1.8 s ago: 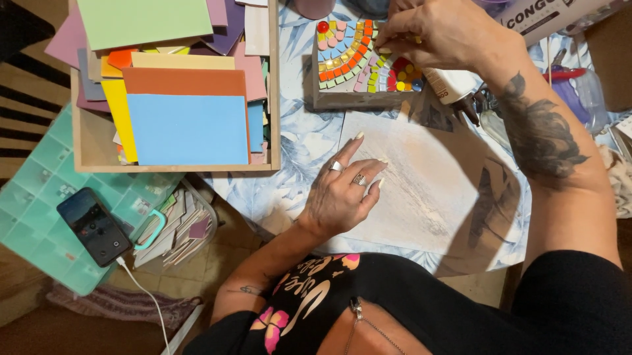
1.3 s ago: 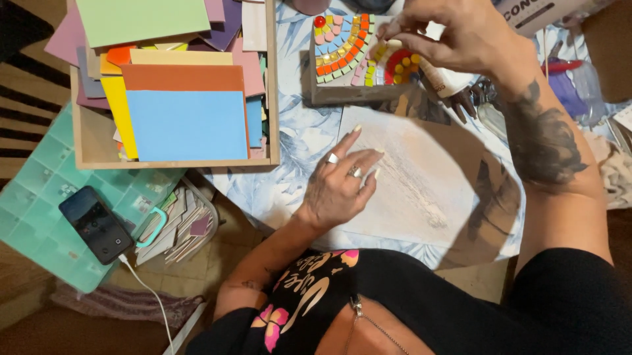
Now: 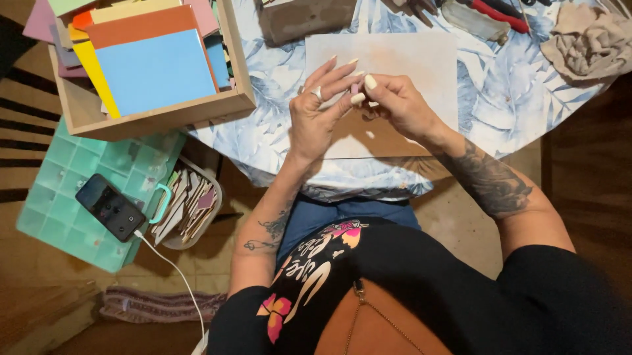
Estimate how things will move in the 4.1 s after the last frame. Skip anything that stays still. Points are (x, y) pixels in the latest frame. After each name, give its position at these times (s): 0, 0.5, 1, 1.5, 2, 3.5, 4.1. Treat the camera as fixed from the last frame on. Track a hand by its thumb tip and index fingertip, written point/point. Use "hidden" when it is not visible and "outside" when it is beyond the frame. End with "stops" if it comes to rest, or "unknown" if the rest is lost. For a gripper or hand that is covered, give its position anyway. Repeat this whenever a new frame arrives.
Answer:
small pink mosaic tile: (355, 88) (359, 101) (358, 116) hidden hidden hidden hidden
left hand: (358, 93)/(358, 74) (356, 109)/(359, 91) (358, 120)/(361, 107) (370, 195)/(364, 160) (373, 200)/(363, 160) stops
right hand: (368, 81)/(355, 103) (361, 95)/(362, 110) (359, 109)/(362, 121) (403, 150)/(415, 152) (326, 115)/(344, 122) (405, 149)/(412, 149) (438, 149)/(445, 147)

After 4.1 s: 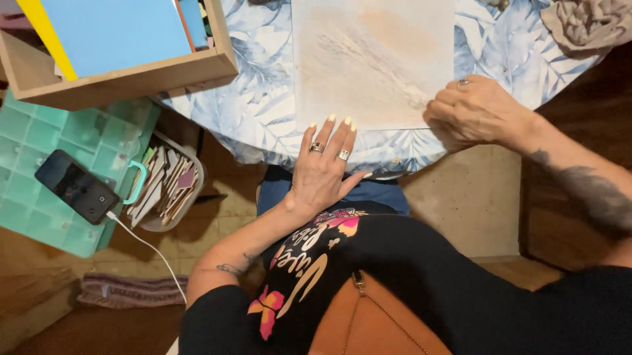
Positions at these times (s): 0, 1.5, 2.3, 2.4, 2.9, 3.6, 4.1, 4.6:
left hand: (368, 170)/(355, 130) (354, 123)/(354, 107) (370, 174)/(357, 130) (369, 175)/(357, 130) stops
right hand: (432, 119)/(440, 117) (363, 103)/(365, 123) (392, 119)/(400, 116) (345, 108)/(354, 105) (403, 123)/(407, 122) (372, 111)/(379, 107) (405, 113)/(423, 118) (441, 126)/(444, 119)

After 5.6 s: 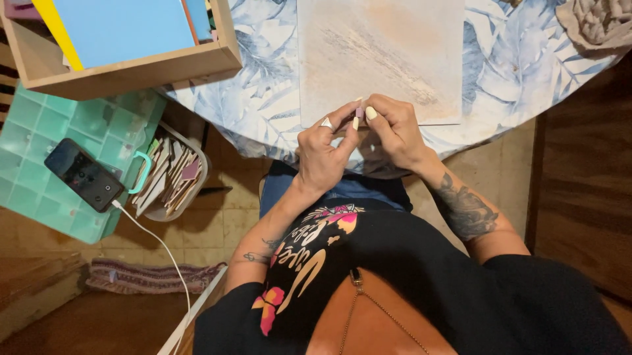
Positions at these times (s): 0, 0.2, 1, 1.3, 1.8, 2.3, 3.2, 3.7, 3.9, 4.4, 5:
small pink mosaic tile: (359, 112) (358, 113) hidden hidden hidden hidden (347, 118) hidden hidden hidden (346, 117)
left hand: (353, 126)/(356, 103) (354, 128)/(357, 107) (350, 140)/(350, 128) (358, 162)/(341, 129) (356, 161)/(340, 127) (345, 138)/(341, 112) (342, 125)/(344, 111) (346, 140)/(344, 123) (356, 154)/(342, 126) (358, 162)/(341, 127) (342, 132)/(343, 108)
right hand: (365, 107)/(364, 125) (361, 109)/(362, 127) (366, 115)/(371, 120) (368, 113)/(376, 110) (427, 112)/(424, 112) (358, 112)/(360, 127) (350, 106)/(352, 123) (359, 114)/(365, 118) (398, 117)/(402, 115) (335, 106)/(347, 104) (353, 113)/(349, 125)

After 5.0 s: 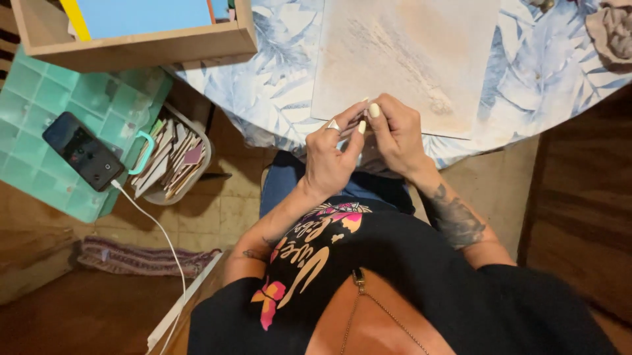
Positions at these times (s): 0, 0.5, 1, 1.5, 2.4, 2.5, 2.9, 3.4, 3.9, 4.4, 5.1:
small pink mosaic tile: (365, 112) (364, 112) (365, 114) (363, 116) (368, 109) (380, 82) outside outside outside outside outside
left hand: (359, 127)/(363, 103) (358, 123)/(360, 103) (356, 127)/(361, 108) (357, 127)/(357, 106) (361, 121)/(363, 100) (358, 113)/(362, 89) (336, 69)/(341, 43) (330, 58)/(336, 34) stops
right hand: (373, 108)/(366, 121) (374, 105)/(363, 116) (377, 108)/(363, 118) (372, 107)/(363, 119) (371, 102)/(369, 106) (387, 80)/(382, 82) outside outside outside outside outside

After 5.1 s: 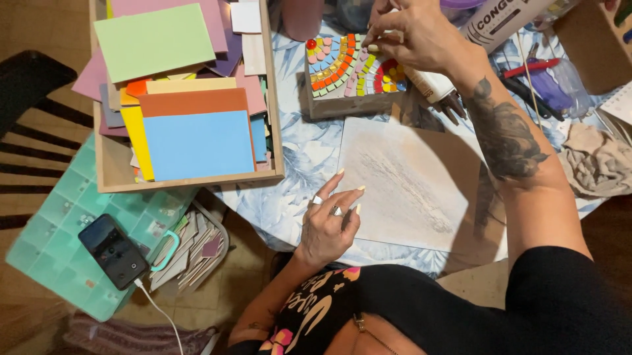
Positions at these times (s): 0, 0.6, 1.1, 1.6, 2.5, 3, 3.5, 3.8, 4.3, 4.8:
small pink mosaic tile: (365, 46) (402, 55) (393, 161) (406, 197) (410, 215) hidden hidden hidden hidden hidden
left hand: (353, 206)/(362, 189) (354, 210)/(363, 196) (387, 191)/(391, 170) (399, 213)/(406, 200) (404, 230)/(411, 218) (400, 291)/(396, 257) (397, 290)/(391, 254) (403, 297)/(393, 256) (402, 297)/(391, 258) (399, 294)/(390, 258)
right hand: (373, 46)/(371, 40) (402, 57)/(408, 51) (400, 167)/(399, 152) (412, 192)/(418, 181) (409, 213)/(408, 227) (430, 246)/(440, 245) (356, 217)/(365, 217) (446, 251)/(452, 250) (415, 242)/(421, 240) (356, 224)/(364, 224)

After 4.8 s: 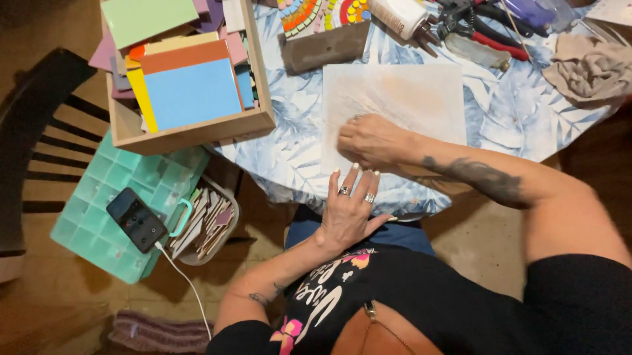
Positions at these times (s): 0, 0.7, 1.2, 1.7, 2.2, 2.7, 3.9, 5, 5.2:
small pink mosaic tile: hidden hidden hidden hidden (382, 120) hidden hidden (394, 145) (385, 146)
left hand: (393, 214)/(377, 176) (393, 215)/(376, 176) (392, 214)/(376, 175) (401, 210)/(379, 173) (380, 141)/(378, 114) (394, 217)/(383, 176) (392, 217)/(380, 176) (388, 171)/(385, 137) (378, 161)/(383, 135)
right hand: (341, 151)/(350, 151) (358, 156)/(365, 155) (344, 152)/(351, 151) (454, 135)/(465, 138) (384, 119)/(386, 139) (431, 168)/(438, 166) (402, 162)/(408, 159) (396, 147)/(399, 161) (388, 142)/(387, 159)

